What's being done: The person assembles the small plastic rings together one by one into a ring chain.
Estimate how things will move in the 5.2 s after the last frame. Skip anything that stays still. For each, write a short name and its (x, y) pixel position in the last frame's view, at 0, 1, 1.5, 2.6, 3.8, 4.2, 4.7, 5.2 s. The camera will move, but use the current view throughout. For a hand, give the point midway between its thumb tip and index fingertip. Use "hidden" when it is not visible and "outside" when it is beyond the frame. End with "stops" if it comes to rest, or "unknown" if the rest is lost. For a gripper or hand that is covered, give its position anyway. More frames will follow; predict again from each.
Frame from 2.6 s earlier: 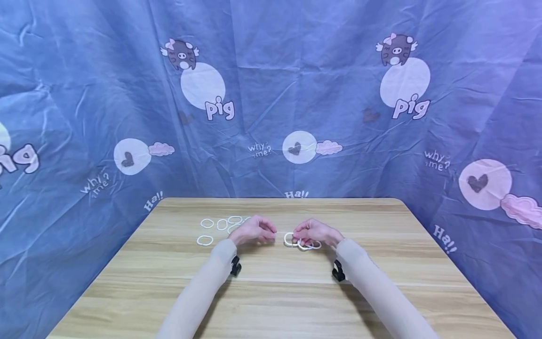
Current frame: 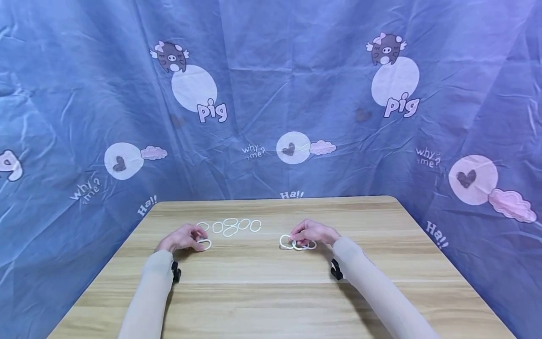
small white plastic ring: (203, 244) (227, 243) (245, 239) (274, 240) (283, 240) stops
left hand: (207, 248) (228, 246) (247, 244) (275, 249) (285, 250) (283, 244) stops
right hand: (296, 243) (296, 242) (297, 241) (296, 239) (295, 239) (296, 240) (298, 241) (288, 236)

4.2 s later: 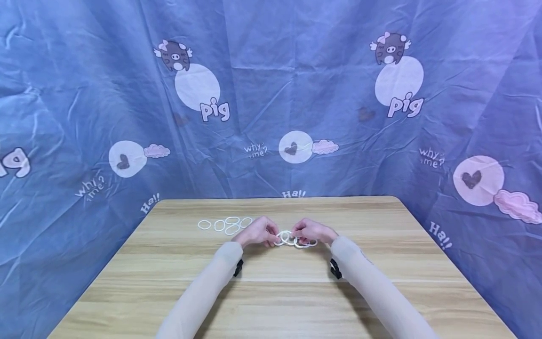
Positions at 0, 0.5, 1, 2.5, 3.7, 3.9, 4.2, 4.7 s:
left hand: (284, 244) (287, 244) (286, 242) (263, 232) (237, 233) stops

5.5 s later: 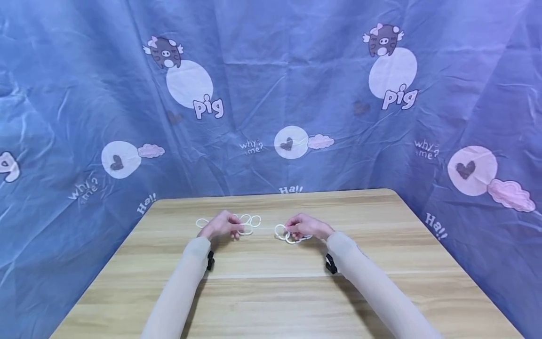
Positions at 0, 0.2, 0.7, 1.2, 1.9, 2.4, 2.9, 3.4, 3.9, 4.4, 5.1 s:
small white plastic ring: (280, 231) (280, 230) (280, 229) (281, 229) (282, 229) (282, 229) (281, 229) (282, 234) (285, 238) (286, 241) (288, 243)
small white plastic ring: (245, 229) (250, 227) (262, 223) (265, 225) (270, 227) (274, 231) (277, 232) (276, 232) (273, 236) stops
left hand: (247, 232) (252, 230) (264, 222) (266, 226) (272, 231) (275, 237) stops

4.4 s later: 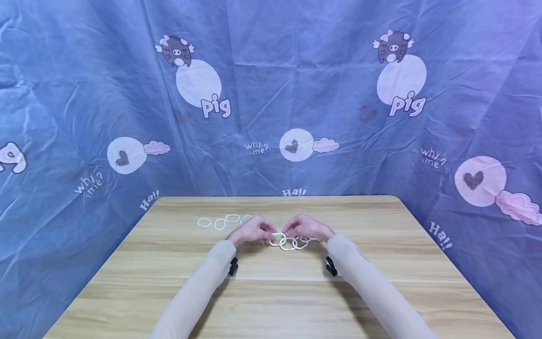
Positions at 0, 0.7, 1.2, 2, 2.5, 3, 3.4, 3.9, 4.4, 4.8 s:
small white plastic ring: hidden hidden (258, 223) (258, 223) (258, 223) (257, 223) (256, 232) (255, 231) (254, 236) (264, 235)
left hand: (280, 240) (278, 238) (265, 233) (244, 224) (250, 227) (257, 232) (255, 239) (257, 239) (259, 239) (265, 243)

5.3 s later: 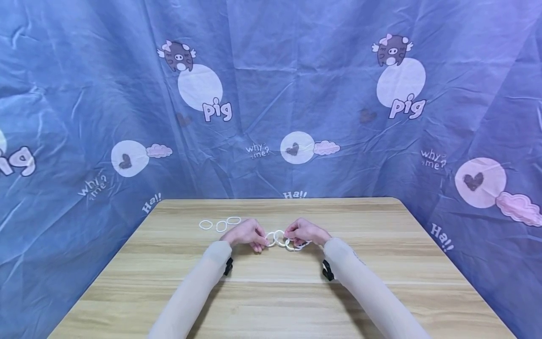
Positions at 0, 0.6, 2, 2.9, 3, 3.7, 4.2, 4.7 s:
small white plastic ring: (280, 237) (279, 236) (286, 246) stops
small white plastic ring: (248, 222) (248, 222) hidden hidden hidden (247, 224) (248, 225) (251, 233)
left hand: (272, 248) (276, 246) (276, 245) (273, 238) (271, 237) (249, 224) (249, 233) (251, 240)

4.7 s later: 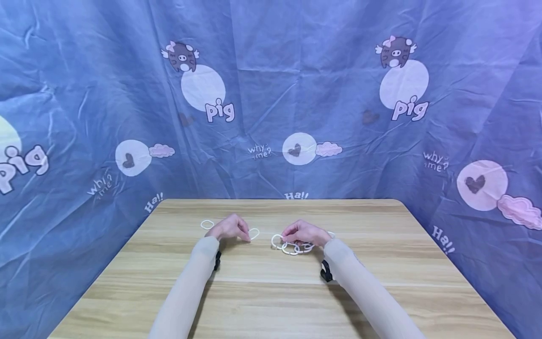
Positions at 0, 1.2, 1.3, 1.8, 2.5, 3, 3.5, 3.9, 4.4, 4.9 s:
small white plastic ring: (252, 234) (255, 237) (255, 237) (256, 237) (253, 242) (262, 246) (270, 247) (272, 248) (271, 244) (271, 238)
left hand: (253, 241) (255, 240) (255, 240) (257, 241) (257, 240) (266, 244) (273, 246) (276, 247) (274, 243) (273, 238)

